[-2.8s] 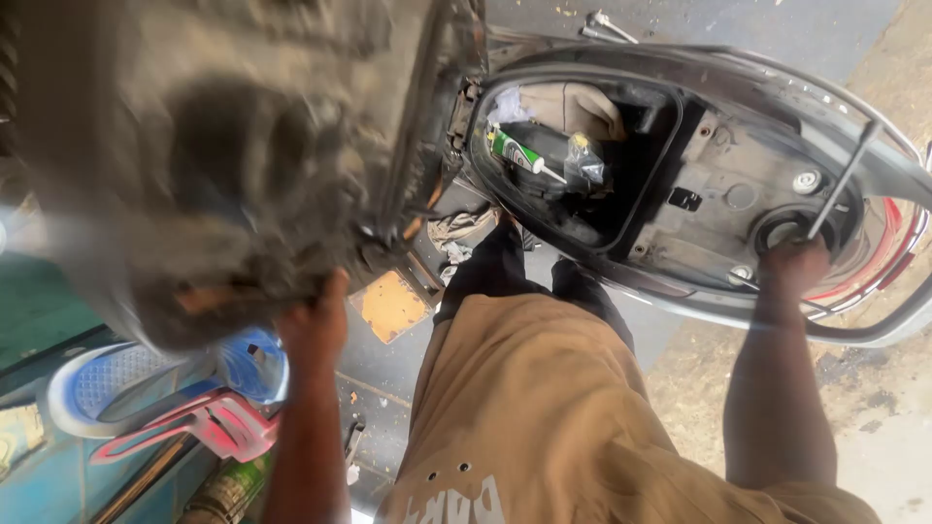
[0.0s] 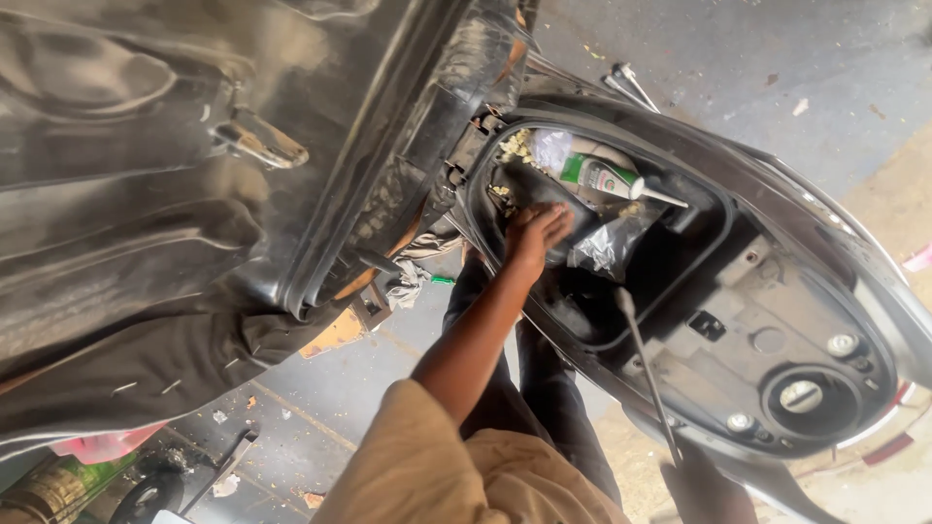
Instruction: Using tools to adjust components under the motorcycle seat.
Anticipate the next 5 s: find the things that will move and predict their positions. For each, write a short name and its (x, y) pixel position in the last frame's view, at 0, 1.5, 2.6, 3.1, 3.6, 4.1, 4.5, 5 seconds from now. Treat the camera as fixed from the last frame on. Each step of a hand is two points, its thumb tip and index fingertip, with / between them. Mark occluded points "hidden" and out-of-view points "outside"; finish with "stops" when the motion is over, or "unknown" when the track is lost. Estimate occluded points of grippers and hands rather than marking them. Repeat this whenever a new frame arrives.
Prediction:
metal T-handle socket wrench: (650, 378) (546, 229) (558, 259) (556, 260) (539, 254) (530, 242) (530, 241) (520, 230)
left hand: (550, 207)/(553, 204) (519, 173)/(518, 175) (511, 177)/(501, 179) (519, 204)/(509, 190) (500, 202)/(499, 184) (496, 204)/(493, 186) (489, 202)/(476, 189) (504, 220)/(514, 217)
right hand: (659, 485)/(663, 445) (541, 246)/(546, 236) (566, 292)/(568, 276) (574, 310)/(577, 293) (567, 303)/(568, 284) (557, 285)/(556, 268) (543, 262)/(541, 245) (531, 213)/(529, 244)

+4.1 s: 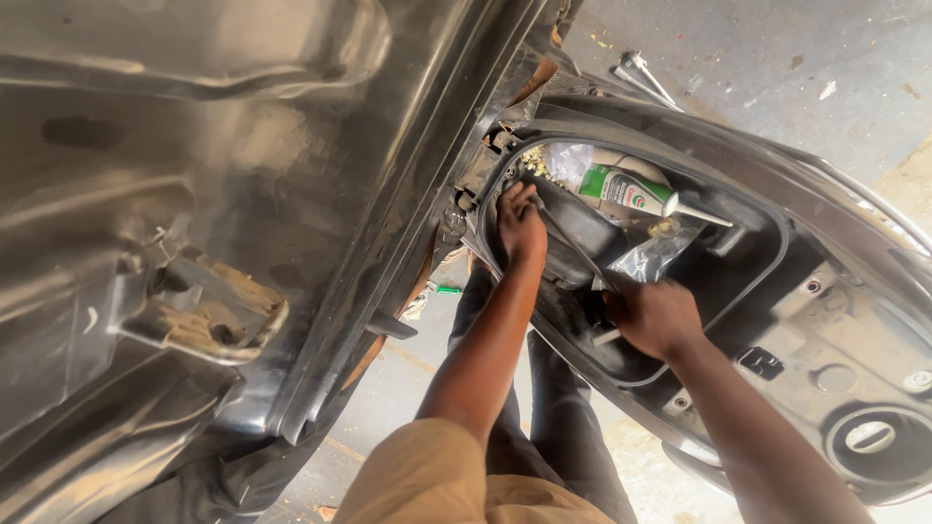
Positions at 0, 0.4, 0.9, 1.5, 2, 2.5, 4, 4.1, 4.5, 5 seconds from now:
metal T-handle socket wrench: (572, 247) (570, 245) (561, 234) (564, 242) (557, 243) (557, 232) (514, 208) (507, 217) (507, 229) (479, 205)
left hand: (530, 204)/(526, 183) (521, 200)/(505, 186) (541, 223)/(551, 218) (561, 224)/(565, 222) (554, 223)/(560, 228) (552, 224)/(561, 225) (520, 189)/(523, 188) (518, 191)/(521, 192) (519, 199)/(522, 199) (488, 184)/(490, 189)
right hand: (609, 300)/(606, 279) (590, 272)/(585, 251) (577, 218)/(573, 251) (582, 288)/(588, 259) (573, 291)/(582, 275) (564, 287)/(569, 275) unknown

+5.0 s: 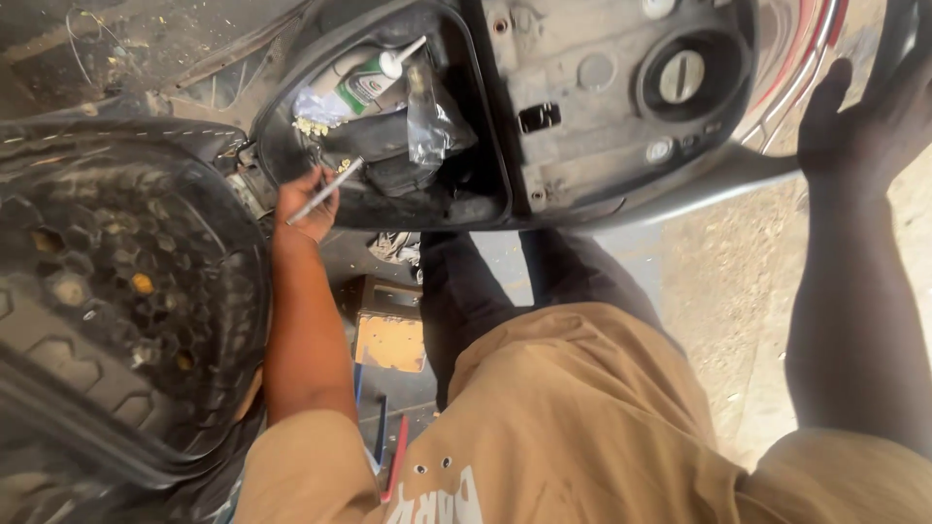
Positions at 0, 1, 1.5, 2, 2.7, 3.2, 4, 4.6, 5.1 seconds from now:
metal T-handle socket wrench: (322, 186) (372, 173) (374, 182) (357, 187) (359, 191) (357, 192) (452, 304) (401, 255) (424, 229)
left hand: (316, 165)/(321, 168) (372, 156)/(381, 158) (377, 153)/(388, 155) (349, 204)/(320, 173) (336, 175)/(359, 169) (341, 195)/(347, 143) (454, 308)/(466, 297) (393, 234)/(402, 195) (443, 218)/(451, 198)
right hand: (855, 88)/(923, 40) (357, 191)/(377, 174) (361, 206)/(373, 176) (385, 184)/(387, 163) (407, 210)/(390, 205) (390, 215)/(382, 198) (428, 137)/(414, 112) (415, 238)/(413, 219) (574, 41)/(584, 11)

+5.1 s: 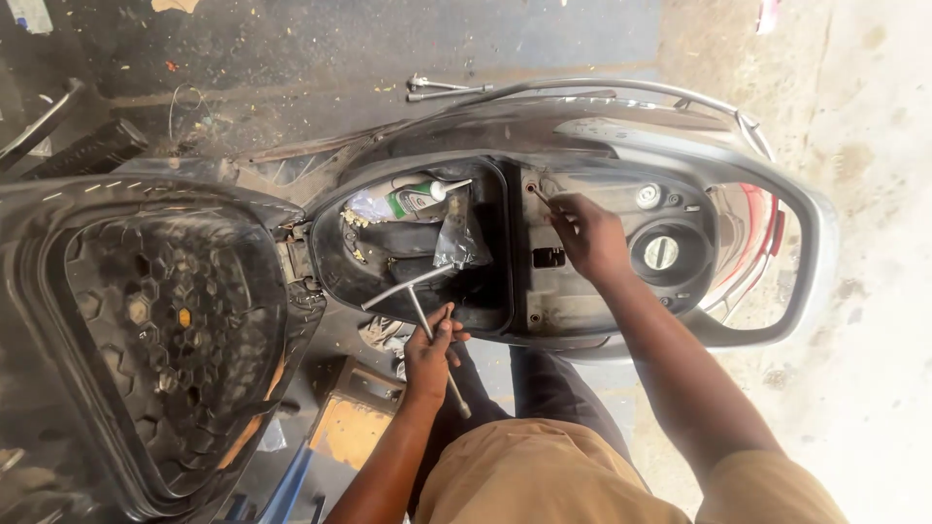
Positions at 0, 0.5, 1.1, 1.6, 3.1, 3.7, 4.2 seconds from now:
metal T-handle socket wrench: (428, 329) (419, 345) (410, 358) (421, 341) (466, 350) (495, 350) (442, 370)
small metal bolt: (540, 195) hidden hidden hidden hidden (536, 160) (536, 160)
left hand: (446, 321)/(450, 306) (436, 337)/(441, 321) (426, 357)/(431, 340) (429, 346)/(436, 333) (480, 356)/(489, 355) (504, 338)/(513, 338) (441, 355)/(458, 352)
right hand: (552, 214)/(558, 198) (542, 209)/(541, 202) (571, 204)/(582, 208) (588, 210)/(587, 201) (556, 221)/(582, 200) (537, 358)/(535, 346) (519, 328)/(515, 318)

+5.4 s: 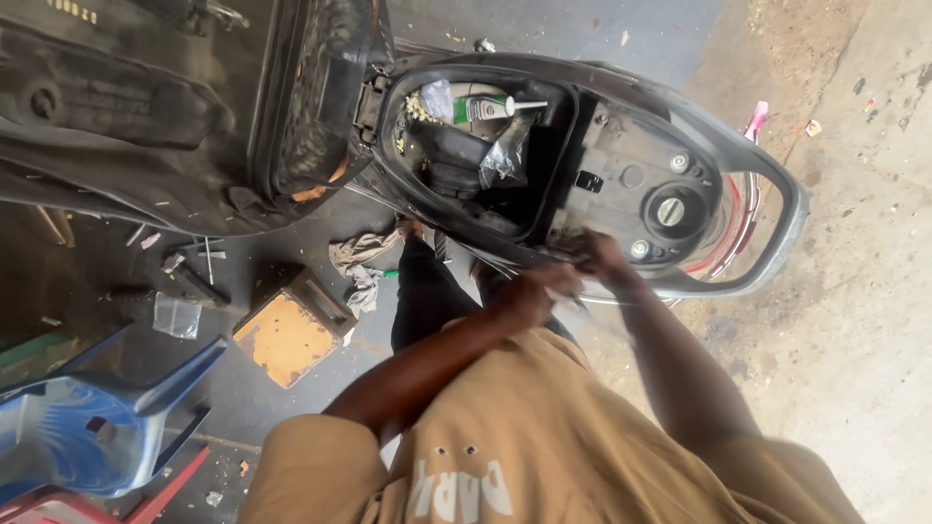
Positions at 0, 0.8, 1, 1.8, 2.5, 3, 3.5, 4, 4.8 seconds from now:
metal T-handle socket wrench: (568, 288) (572, 297) (562, 296) (559, 264) (498, 218) (486, 200) (482, 208) (486, 224) (485, 213)
left hand: (563, 299)/(576, 289) (577, 303)/(582, 304) (567, 267)/(574, 265) (567, 251)/(569, 241) (512, 210)/(516, 200) (500, 202)/(499, 196) (505, 204)/(505, 185) (506, 204)/(507, 199) (502, 209)/(506, 189)
right hand: (586, 223)/(565, 242) (638, 277)/(640, 262) (562, 326)/(560, 276) (542, 270)/(541, 252) (471, 192)/(456, 176) (478, 225)/(515, 220) (466, 238)/(484, 222) (456, 233)/(425, 215) (453, 220)/(447, 200)

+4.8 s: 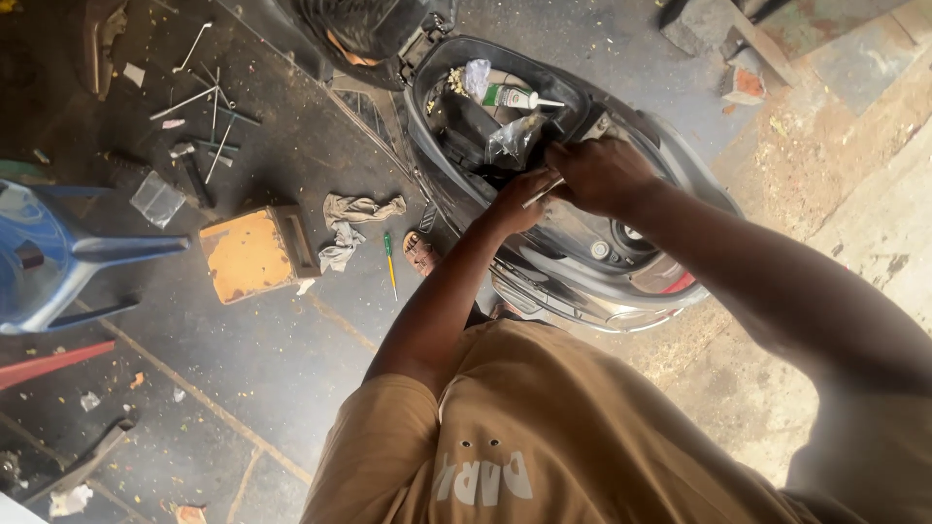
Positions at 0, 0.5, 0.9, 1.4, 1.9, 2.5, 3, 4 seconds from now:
left hand: (554, 198)/(564, 181) (555, 202)/(562, 187) (568, 205)/(575, 179) (560, 197)/(570, 174) (547, 212)/(556, 197) stops
right hand: (536, 173)/(537, 152) (552, 173)/(551, 143) (553, 187)/(578, 189) (542, 207)/(565, 214) (546, 200)/(577, 214) (546, 200)/(553, 202) (539, 204)/(551, 212) (560, 214)/(540, 189)

